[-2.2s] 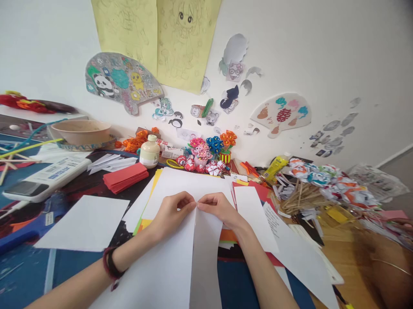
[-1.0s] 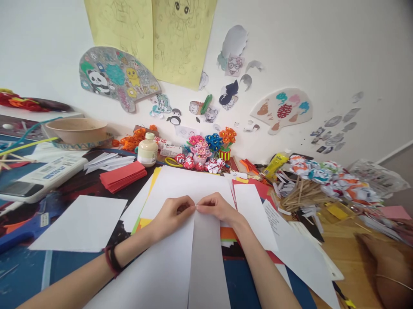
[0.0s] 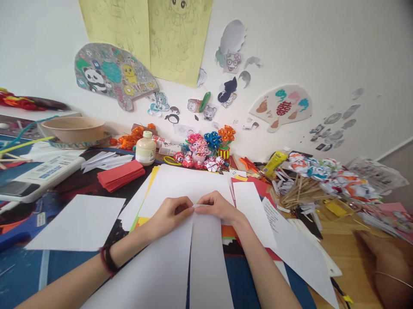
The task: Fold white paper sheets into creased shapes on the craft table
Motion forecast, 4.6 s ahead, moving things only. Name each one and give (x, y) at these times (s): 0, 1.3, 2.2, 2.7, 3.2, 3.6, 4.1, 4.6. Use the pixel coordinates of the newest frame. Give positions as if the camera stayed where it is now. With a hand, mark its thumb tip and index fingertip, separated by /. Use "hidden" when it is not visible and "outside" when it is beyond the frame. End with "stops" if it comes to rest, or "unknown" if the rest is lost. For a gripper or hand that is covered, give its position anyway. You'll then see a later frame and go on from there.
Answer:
right hand: (197, 210)/(195, 212) (196, 212)/(202, 216) (195, 209)/(202, 213) (197, 215)/(202, 215) (196, 214)/(200, 216) (195, 212)/(200, 214) (197, 210)/(201, 213) (198, 219)/(200, 218)

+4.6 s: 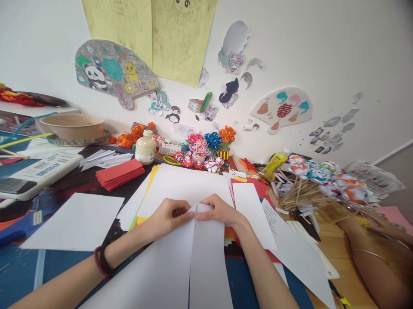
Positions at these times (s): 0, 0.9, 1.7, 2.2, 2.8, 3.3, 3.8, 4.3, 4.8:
large white paper sheet: (155, 271) (152, 272) (153, 273) (152, 273) (152, 272) (156, 246) (159, 247) stops
narrow white paper strip: (209, 263) (206, 263) (209, 264) (210, 264) (209, 263) (208, 242) (214, 244) stops
left hand: (196, 213)/(190, 222) (193, 210)/(189, 218) (196, 215)/(186, 220) (194, 211)/(185, 219) (194, 211)/(186, 217) (195, 200)/(183, 197) (198, 201)/(187, 203) (199, 199)/(190, 204) (200, 197)/(188, 201)
right hand: (198, 219)/(200, 219) (197, 214)/(199, 213) (198, 221)/(205, 219) (197, 216)/(205, 216) (197, 216)/(205, 215) (200, 205)/(214, 199) (203, 205)/(210, 205) (204, 202)/(211, 203) (204, 201)/(209, 203)

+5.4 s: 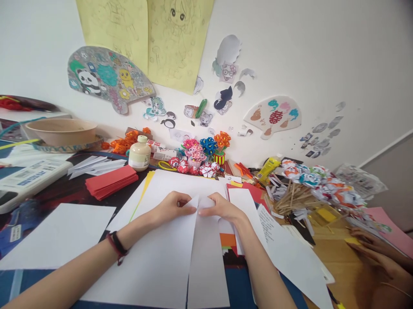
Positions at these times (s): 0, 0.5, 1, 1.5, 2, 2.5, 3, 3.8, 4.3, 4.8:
narrow white paper strip: (208, 255) (213, 256) (211, 254) (212, 248) (211, 245) (212, 249) (213, 247) stops
right hand: (201, 215)/(203, 213) (200, 215)/(204, 213) (199, 212)/(203, 211) (199, 209)/(203, 210) (200, 205)/(204, 206) (200, 212)/(202, 209) (200, 210)/(201, 210) stops

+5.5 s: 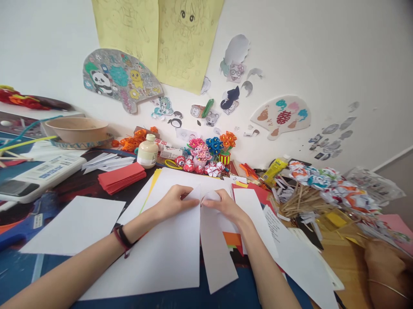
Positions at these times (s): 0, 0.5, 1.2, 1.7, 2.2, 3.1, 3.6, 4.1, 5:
large white paper sheet: (161, 251) (162, 251) (162, 252) (164, 251) (166, 249) (161, 242) (156, 242) (155, 244) (187, 203)
narrow white paper strip: (216, 243) (216, 243) (216, 242) (217, 238) (218, 236) (214, 228) (227, 246) (259, 236) (260, 237)
left hand: (199, 200)/(192, 206) (198, 201)/(188, 205) (198, 203)/(187, 206) (198, 200)/(189, 208) (198, 199)/(194, 207) (188, 192)/(180, 198) (183, 194)/(177, 200) (181, 196)/(176, 202) (191, 206)/(193, 181)
right hand: (204, 204)/(204, 205) (203, 209)/(204, 207) (203, 208)/(206, 208) (203, 206)/(204, 206) (204, 203)/(204, 204) (213, 189)/(210, 190) (233, 210)/(230, 207) (250, 192)/(248, 185) (201, 191)/(203, 200)

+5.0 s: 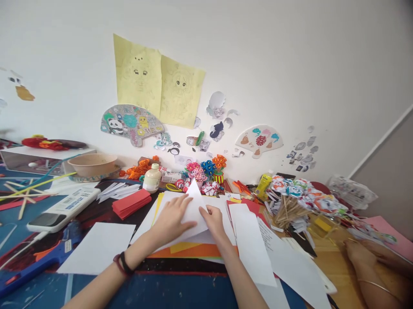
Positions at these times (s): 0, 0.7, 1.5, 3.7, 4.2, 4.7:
large white paper sheet: (189, 219) (191, 203) (198, 207) (188, 219) (185, 218) (180, 204)
left hand: (193, 220)/(193, 199) (191, 211)/(182, 219) (176, 207)/(173, 209) (165, 219)/(181, 198) (170, 214)/(172, 204) (167, 204)/(166, 200)
right hand: (200, 207)/(202, 215) (194, 210)/(194, 194) (217, 201)/(211, 194) unknown

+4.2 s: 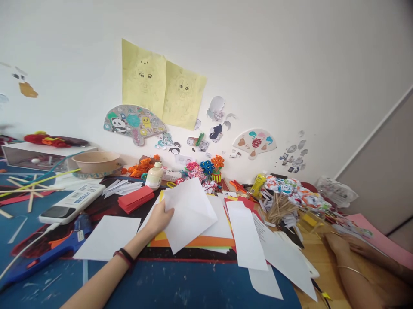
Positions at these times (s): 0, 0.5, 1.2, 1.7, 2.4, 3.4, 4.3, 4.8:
large white paper sheet: (188, 213) (183, 199) (190, 202) (192, 206) (200, 210) (187, 225) (180, 232) (181, 232)
left hand: (174, 209)/(176, 200) (172, 199)/(170, 196) (175, 204)/(176, 193) (170, 209)/(184, 193) (183, 228)/(201, 210) (192, 202)/(190, 203) (189, 201)/(188, 200) (190, 200)/(190, 197)

